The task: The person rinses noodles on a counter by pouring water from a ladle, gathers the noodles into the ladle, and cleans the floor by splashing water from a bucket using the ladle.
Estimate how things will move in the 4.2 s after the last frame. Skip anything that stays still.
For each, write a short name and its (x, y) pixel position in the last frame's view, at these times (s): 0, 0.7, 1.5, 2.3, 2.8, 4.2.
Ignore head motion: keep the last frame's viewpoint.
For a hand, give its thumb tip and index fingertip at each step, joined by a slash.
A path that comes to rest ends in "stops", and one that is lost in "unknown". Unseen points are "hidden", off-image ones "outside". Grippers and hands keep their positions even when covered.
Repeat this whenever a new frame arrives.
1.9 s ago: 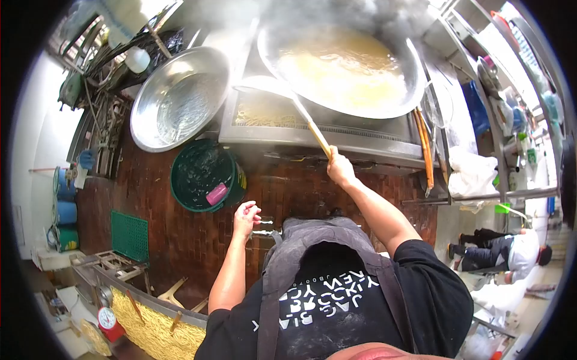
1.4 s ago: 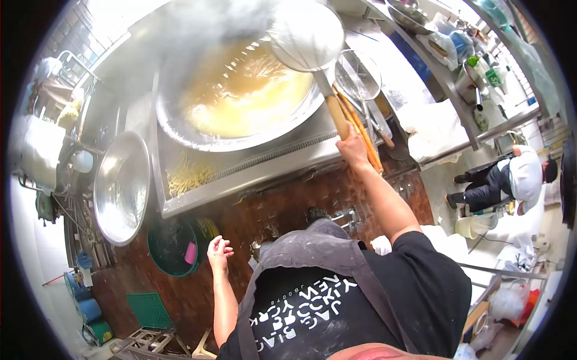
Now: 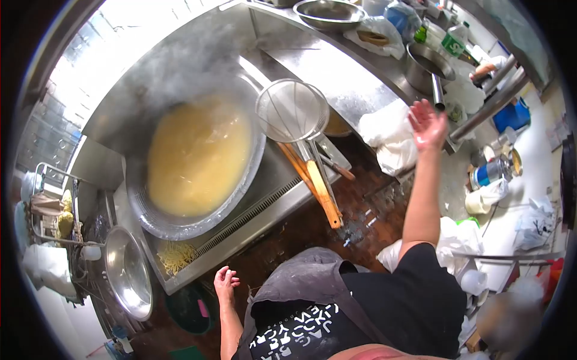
steel ladle (handled water dipper): (428, 67) (393, 74) (155, 292) (127, 284) (123, 255) (166, 343)
left hand: (229, 270)/(228, 267) (233, 271)/(233, 267) (164, 313)/(175, 302) (138, 292)/(138, 293) (133, 263)/(134, 265) (181, 347)/(181, 348)
right hand: (444, 110)/(424, 102) (393, 114)/(395, 111) (177, 322)/(174, 315) (146, 256)/(147, 254) (154, 221)/(157, 218) (167, 290)/(161, 277)

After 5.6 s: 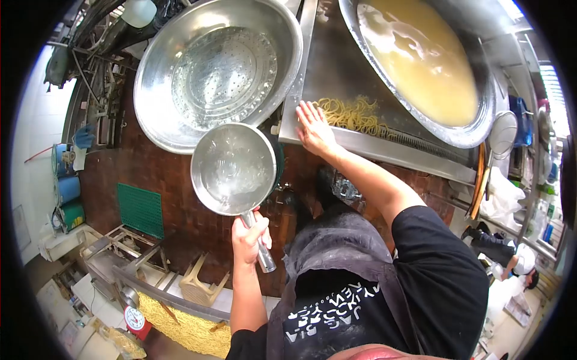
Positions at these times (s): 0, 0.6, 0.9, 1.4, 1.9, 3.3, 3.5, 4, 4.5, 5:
steel ladle (handled water dipper): (234, 170) (260, 99) (232, 90) (225, 66) (179, 70) (214, 196) (175, 202) (150, 166) (149, 186) (214, 171)
left hand: (264, 220)/(260, 207) (293, 144)/(279, 144) (264, 132)/(249, 134) (263, 104)/(253, 107) (220, 106)/(207, 100) (238, 220)/(235, 217) (208, 233)/(203, 235) (185, 201)/(172, 199) (181, 197)/(175, 200) (234, 187)/(228, 187)
right hand: (298, 129)/(298, 109) (307, 62)/(310, 47) (250, 106)/(244, 95) (275, 81)/(276, 75) (287, 68)/(286, 63) (245, 160)/(231, 153) (211, 173)/(196, 158) (203, 152)/(196, 139) (293, 106)/(296, 79) (271, 135)/(266, 125)

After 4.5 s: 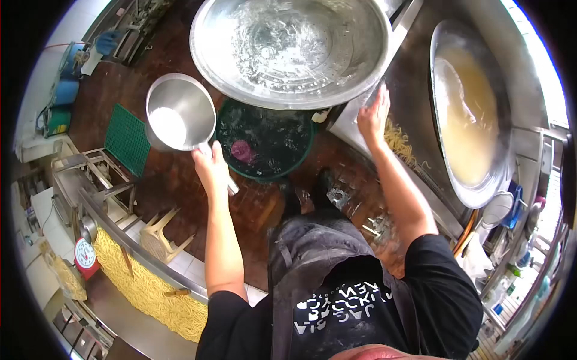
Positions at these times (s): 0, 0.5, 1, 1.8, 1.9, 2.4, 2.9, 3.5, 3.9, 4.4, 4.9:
steel ladle (handled water dipper): (180, 113) (240, 129) (274, 131) (155, 88) (155, 67) outside outside outside (370, 28) (234, 62) (228, 133)
left hand: (214, 141)/(202, 142) (255, 153)/(248, 152) (278, 152)/(274, 148) (167, 129)/(161, 126) (165, 100)/(157, 100) (208, 0)/(205, 3) outside (362, 18)/(351, 17) (345, 62)/(341, 43) (224, 132)/(216, 108) (242, 159)/(232, 157)
right hand: (364, 106)/(381, 86) (330, 122)/(329, 111) (330, 122)/(332, 113) (333, 123)/(335, 117) (333, 123)/(336, 118) (334, 123)/(337, 118) (333, 124)/(337, 119) (333, 123)/(336, 118) stops

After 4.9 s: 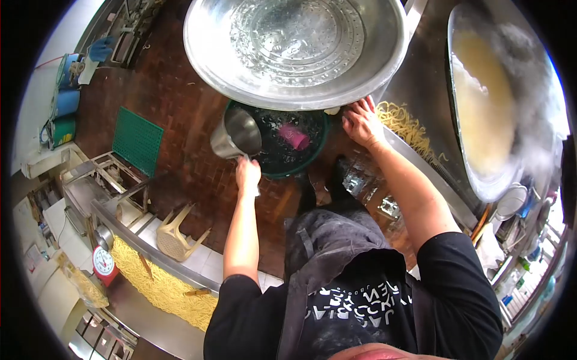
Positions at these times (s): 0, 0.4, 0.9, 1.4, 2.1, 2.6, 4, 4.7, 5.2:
steel ladle (handled water dipper): (236, 134) (248, 121) (249, 128) (189, 148) outside hidden (210, 158) (294, 137) (283, 153)
left hand: (254, 160)/(243, 158) (260, 138)/(255, 138) (267, 150)/(262, 147) (220, 195)/(206, 185) outside unknown

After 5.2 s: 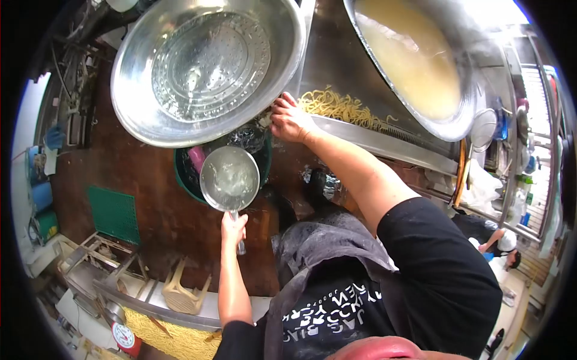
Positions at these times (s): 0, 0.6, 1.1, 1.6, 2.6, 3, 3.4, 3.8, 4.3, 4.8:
steel ladle (handled water dipper): (230, 179) (258, 76) outside outside (354, 53) (354, 52) (349, 55) (354, 53) (373, 41) (304, 80)
left hand: (246, 216)/(239, 214) (273, 161)/(255, 153) outside (320, 25)/(313, 24) (345, 91)/(331, 76) (348, 87)/(332, 73) (341, 92)/(328, 78) (344, 81)/(333, 79) (355, 82)/(347, 72) (321, 144)/(304, 139)
right hand: (273, 128)/(273, 119) (331, 145)/(323, 123) (333, 144)/(324, 122) (332, 144)/(324, 122) (362, 98)/(369, 88) (377, 123)/(375, 123) (337, 120)/(331, 117) (354, 125)/(352, 126) (324, 84)/(325, 85) (356, 123)/(355, 123)

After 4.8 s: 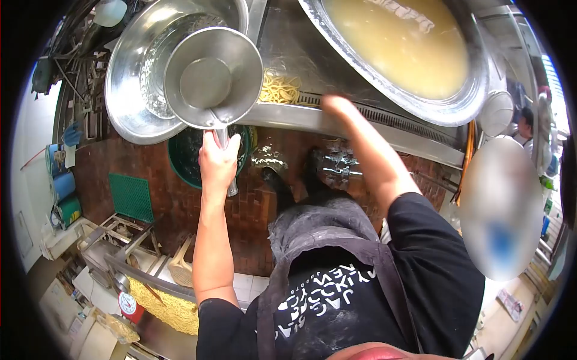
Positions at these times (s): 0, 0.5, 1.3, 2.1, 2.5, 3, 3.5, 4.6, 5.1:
steel ladle (handled water dipper): (214, 79) (186, 142) (227, 139) (235, 128) (226, 129) (215, 143) (222, 140) (219, 140) (226, 135)
bunch of yellow noodles: (279, 89) (263, 88) (254, 87) (205, 120) (223, 130) (212, 140) (217, 137) (217, 137) (227, 132)
left hand: (235, 137)/(223, 133) (217, 186)/(211, 189) (248, 187)/(240, 186) (253, 170)/(245, 170) (246, 174)/(240, 175) (238, 187)/(232, 189) (244, 186)/(238, 187) (246, 183)/(239, 185) (251, 178)/(244, 180)
right hand: (325, 106)/(326, 106) (270, 83)/(292, 68) (256, 99)/(256, 87) (226, 129)/(215, 118) (294, 105)/(297, 93) (298, 90)/(306, 88) (340, 105)/(343, 105) (247, 97)/(254, 92) (247, 92)/(255, 93)

